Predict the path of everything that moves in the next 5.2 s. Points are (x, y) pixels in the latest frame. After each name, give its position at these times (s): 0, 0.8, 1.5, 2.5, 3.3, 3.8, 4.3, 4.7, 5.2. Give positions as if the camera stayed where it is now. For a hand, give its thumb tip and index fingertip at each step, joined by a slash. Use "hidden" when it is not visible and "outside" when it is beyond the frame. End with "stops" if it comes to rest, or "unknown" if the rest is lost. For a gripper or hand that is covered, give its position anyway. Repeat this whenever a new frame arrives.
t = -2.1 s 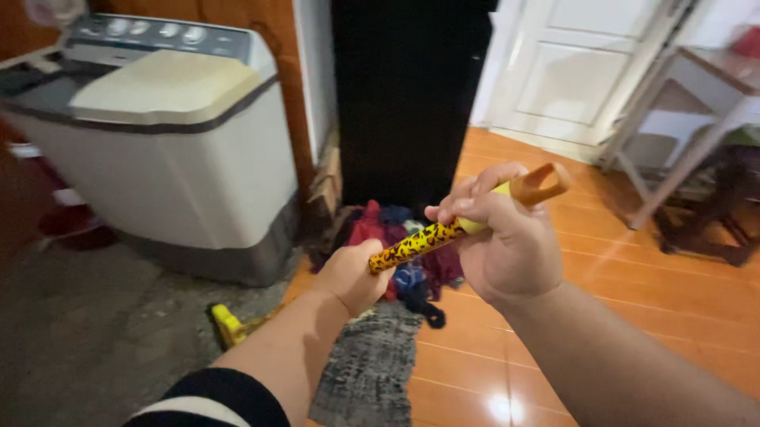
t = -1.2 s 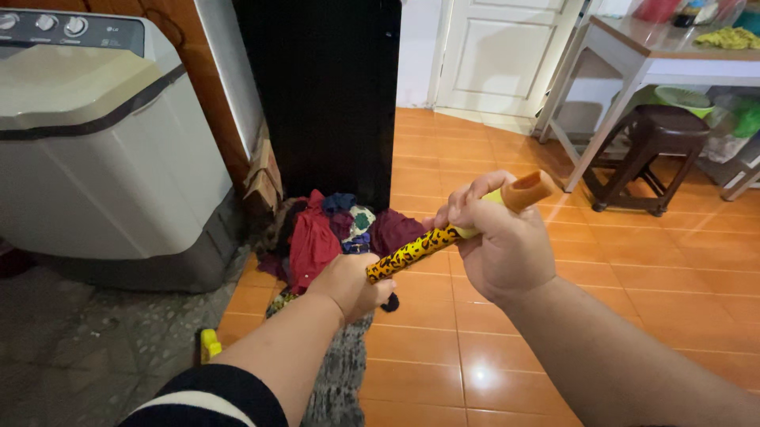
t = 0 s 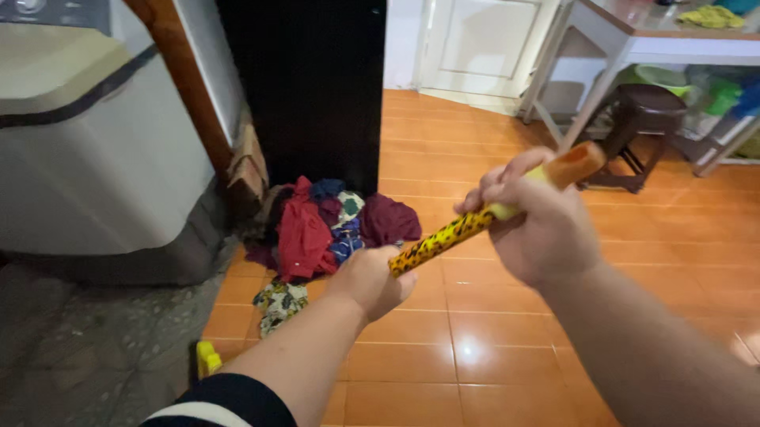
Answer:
yellow leopard-print broom: (401, 261) (423, 252) (345, 227) (341, 230) (551, 206) (553, 207) (538, 250) (441, 293) (447, 251)
black sock: hidden (329, 269) hidden (226, 256) (408, 184) (431, 176) (336, 286) (336, 286) (338, 276)
cream and green patterned cloth: (280, 305) (280, 305) (280, 305) (280, 305) (280, 305) (280, 305) (280, 305) (280, 305) (346, 282)
left hand: (416, 274)/(405, 267) (449, 266)/(444, 270) (377, 250)/(367, 243) (365, 246)/(356, 247) (562, 230)/(553, 233) (545, 231)/(533, 231) (539, 270)/(520, 272) (424, 311)/(417, 306) (421, 262)/(422, 257)
right hand: (505, 190)/(518, 182) (451, 193)/(466, 182) (383, 146)/(391, 152) (409, 150)/(416, 153) (614, 149)/(631, 146) (662, 159)/(672, 164) (659, 153)/(667, 152) (529, 228)/(533, 238) (526, 222)/(533, 226)

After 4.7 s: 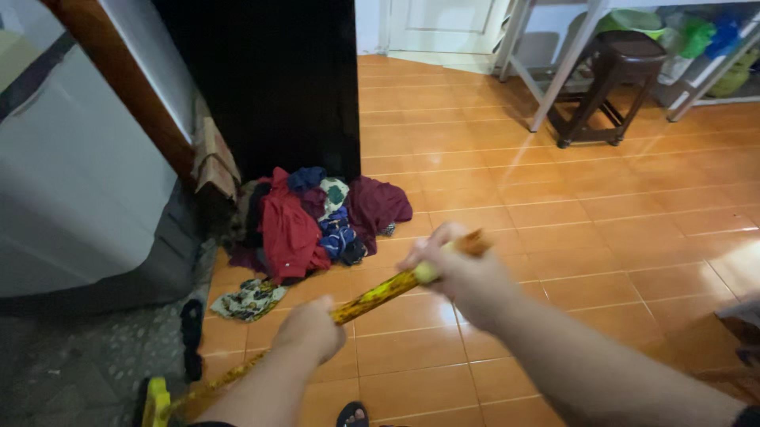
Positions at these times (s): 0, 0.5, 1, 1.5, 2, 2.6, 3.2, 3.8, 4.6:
yellow leopard-print broom: (344, 313) (346, 268) (373, 251) (363, 291) (411, 262) (319, 326) (224, 354) (509, 281) (669, 102)
black sock: (192, 338) (199, 322) (190, 282) (208, 307) (208, 307) (208, 307) (208, 307) (208, 307) hidden
cream and green patterned cloth: (248, 300) (237, 310) (222, 300) (232, 305) (232, 305) (232, 305) (232, 305) hidden hidden
left hand: (338, 326)/(334, 318) (334, 271)/(336, 264) (366, 256)/(369, 247) (361, 292)/(361, 286) (435, 259)/(419, 263) (343, 313)/(339, 315) (280, 330)/(271, 326) (527, 297)/(508, 294) (700, 114)/(686, 130)
right hand: (425, 243)/(432, 252) (409, 246)/(420, 247) (496, 170)/(500, 178) (452, 233)/(455, 236) (529, 100)/(545, 129) (326, 302)/(352, 298) (293, 262)/(322, 252) (563, 184)/(565, 187) (686, 48)/(695, 26)

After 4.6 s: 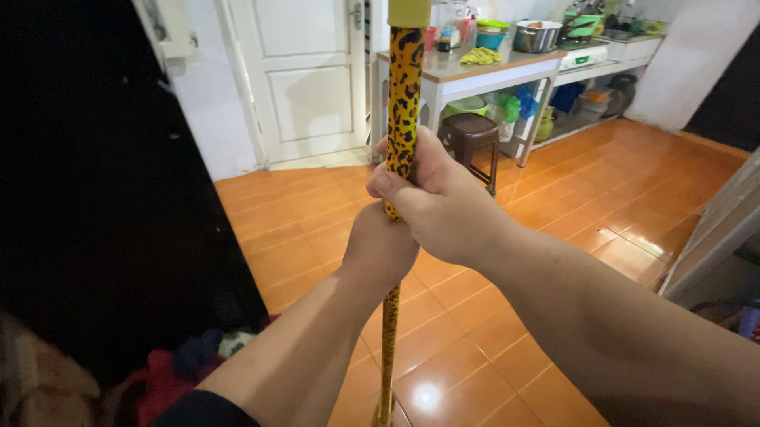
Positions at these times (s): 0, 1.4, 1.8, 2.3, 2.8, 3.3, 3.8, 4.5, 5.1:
yellow leopard-print broom: (394, 211) (362, 120) (362, 107) (354, 70) (349, 47) (346, 42) (328, 53) (344, 31) (328, 51)
left hand: (422, 211)/(423, 219) (370, 123)/(376, 118) (365, 112)/(370, 115) (357, 75)/(359, 83) (351, 58)/(352, 64) (344, 56)/(342, 58) (324, 77)/(323, 76) (342, 52)/(345, 50) (331, 77)/(332, 78)
right hand: (378, 180)/(379, 159) (360, 100)/(366, 101) (365, 86)/(371, 89) (355, 49)/(359, 50) (352, 26)/(355, 26) (359, 17)/(359, 25) (346, 27)/(347, 25) (364, 7)/outside (333, 22)/(336, 22)

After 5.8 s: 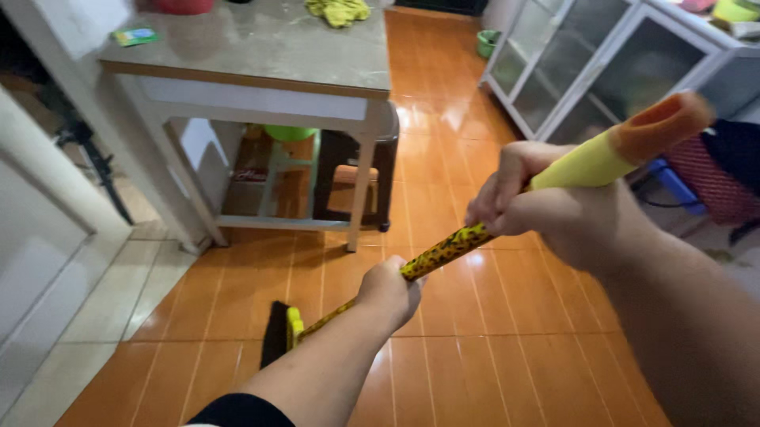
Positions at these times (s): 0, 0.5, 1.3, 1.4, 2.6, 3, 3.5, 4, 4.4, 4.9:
yellow leopard-print broom: (413, 269) (322, 173) (356, 174) (365, 171) (393, 212) (396, 247) (396, 250) (457, 258) (459, 231) (364, 194)
left hand: (423, 274)/(407, 276) (334, 194)/(325, 197) (372, 212)/(364, 209) (383, 209)/(375, 207) (407, 257)/(399, 250) (393, 284)/(383, 269) (398, 293)/(398, 278) (465, 308)/(469, 290) (448, 275)/(457, 263) (364, 226)/(367, 218)
right hand: (504, 216)/(514, 210) (391, 142)/(395, 130) (395, 136)/(405, 140) (410, 132)/(418, 135) (492, 173)/(485, 181) (554, 228)/(516, 234) (467, 172)/(459, 200) (509, 174)/(521, 214) (710, 169)/(653, 199) (398, 163)/(393, 174)

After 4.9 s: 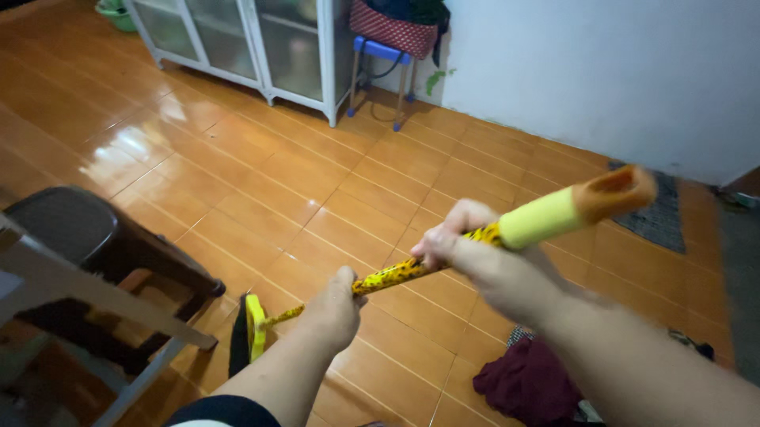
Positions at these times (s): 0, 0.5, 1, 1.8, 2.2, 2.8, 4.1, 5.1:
yellow leopard-print broom: (366, 285) (422, 265) (556, 234) (591, 172) (555, 159) (619, 121) (567, 107) (583, 59)
left hand: (362, 298)/(350, 289) (420, 285)/(410, 273) (527, 266)/(524, 245) (590, 201)/(586, 196) (565, 203)/(559, 202) (621, 167)/(612, 165) (564, 151)/(548, 160) (626, 115)/(618, 120)
right hand: (434, 239)/(440, 252) (515, 210)/(521, 228) (659, 140)/(689, 168) (607, 83)/(631, 62) (579, 26)/(607, 42) outside outside (594, 13)/(620, 13)

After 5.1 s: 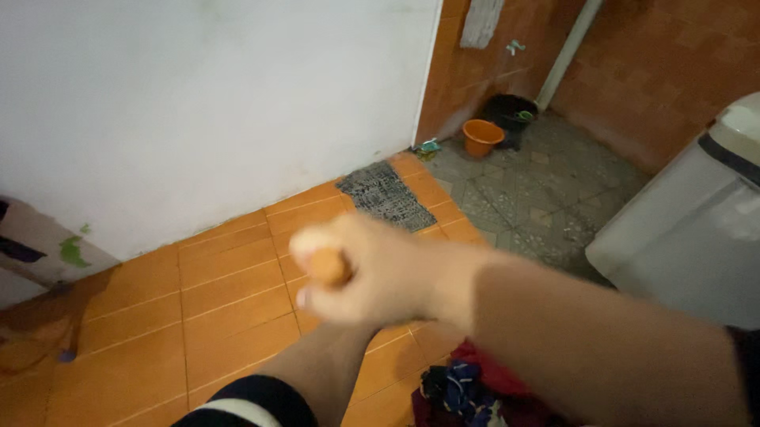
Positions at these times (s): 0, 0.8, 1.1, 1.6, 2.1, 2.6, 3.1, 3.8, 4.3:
yellow leopard-print broom: (329, 268) (214, 192) (165, 239) (203, 289) (346, 152) (441, 184) (476, 174) (514, 166) (526, 97)
left hand: (411, 252)/(407, 257) (269, 200)/(266, 204) (208, 251)/(201, 250) (223, 308)/(213, 312) (366, 178)/(359, 195) (472, 177)/(469, 181) (506, 194)/(511, 193) (519, 179)/(535, 183) (537, 139)/(535, 130)
right hand: (300, 301)/(339, 284) (141, 77)/(175, 83) (180, 145)/(195, 156) (211, 213)/(225, 222) (324, 27)/(351, 35) (422, 163)/(447, 154) (457, 147)/(471, 147) (484, 129)/(493, 134) (561, 39)/(573, 46)

